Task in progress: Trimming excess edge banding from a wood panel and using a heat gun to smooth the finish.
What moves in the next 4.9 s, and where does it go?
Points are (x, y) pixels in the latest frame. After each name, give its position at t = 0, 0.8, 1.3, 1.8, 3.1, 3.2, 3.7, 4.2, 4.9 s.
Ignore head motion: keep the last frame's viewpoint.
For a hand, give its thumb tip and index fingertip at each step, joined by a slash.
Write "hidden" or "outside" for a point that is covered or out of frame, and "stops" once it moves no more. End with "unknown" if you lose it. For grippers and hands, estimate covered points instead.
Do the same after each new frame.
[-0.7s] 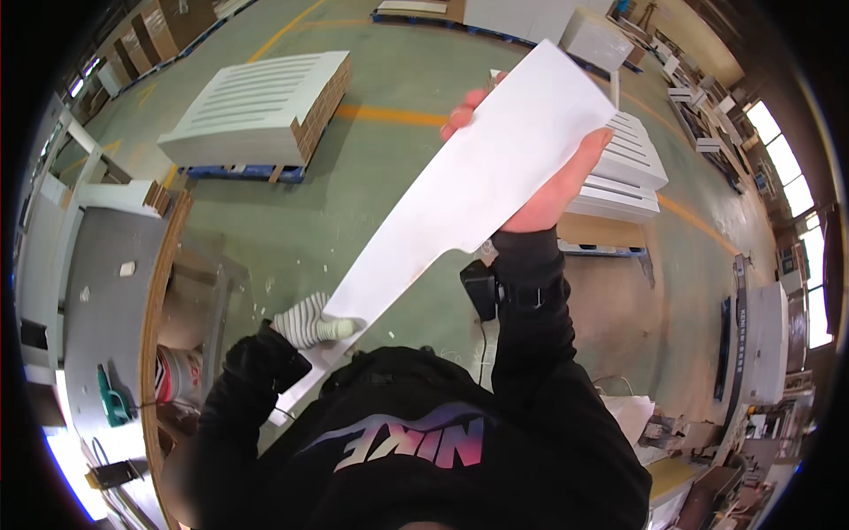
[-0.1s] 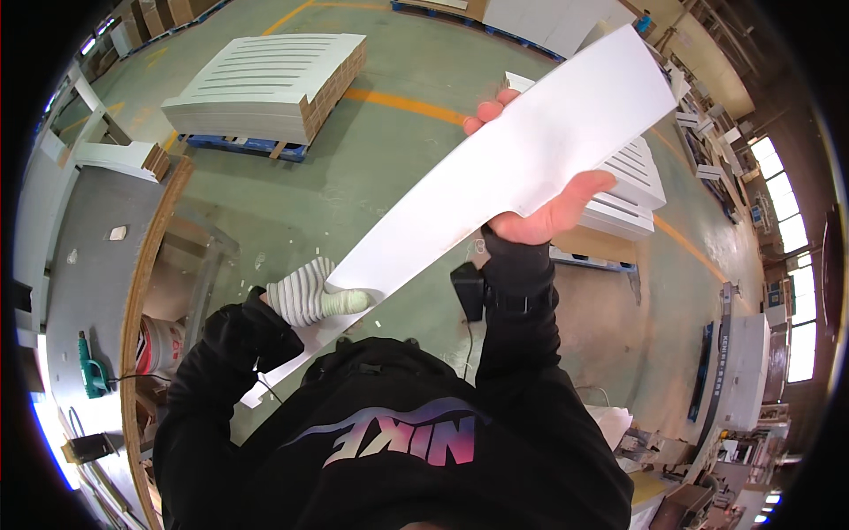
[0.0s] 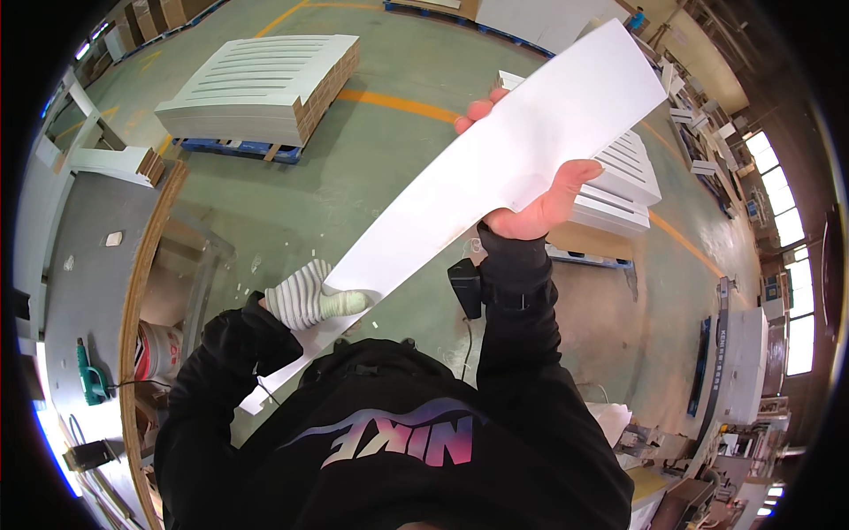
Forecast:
long white notched wood panel: (427, 219) (439, 228) (471, 215) (456, 225) (615, 192) (614, 192) (496, 197) (461, 207) (420, 204)
left hand: (369, 303)/(356, 307) (385, 301)/(383, 297) (393, 291)/(380, 292) (377, 312)/(377, 299) (396, 346)/(394, 328) (391, 346)/(391, 329) (418, 291)/(409, 283) (386, 299)/(380, 299) (378, 303)/(370, 288)
right hand: (612, 176)/(510, 88) (527, 213)/(475, 140) (557, 192)/(479, 146) (568, 185)/(488, 151) (677, 223)/(647, 122) (681, 213)/(641, 114) (594, 194)/(467, 144) (524, 190)/(438, 164) (527, 150)/(432, 105)

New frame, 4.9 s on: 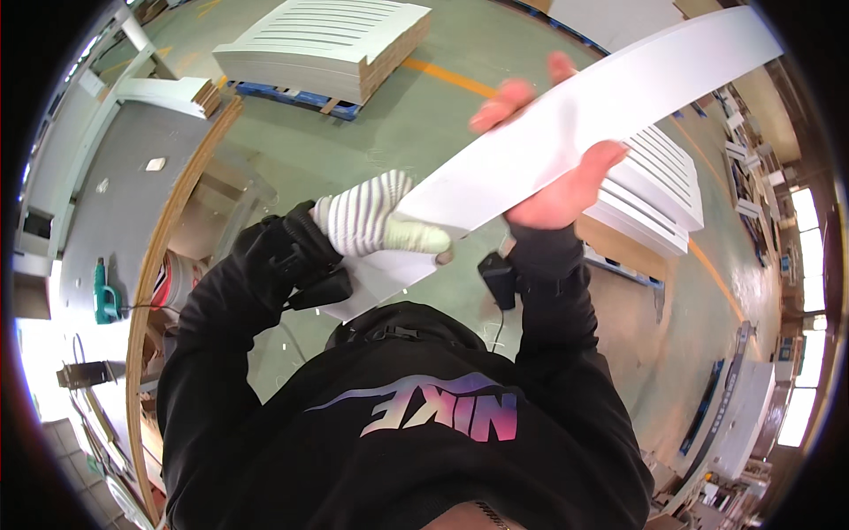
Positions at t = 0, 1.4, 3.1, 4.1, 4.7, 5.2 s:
long white notched wood panel: (511, 162) (114, 222) (154, 285) (156, 292) stops
teal heat gun: (105, 297) (105, 297) (185, 217) (189, 226) stops
left hand: (446, 250)/(435, 237) (184, 253)/(194, 275) (205, 332)/(208, 343) (178, 318)/(181, 327) stops
right hand: (619, 134)/(539, 74) (196, 265)/(194, 257) (161, 192)/(163, 218) (164, 198)/(167, 223) stops

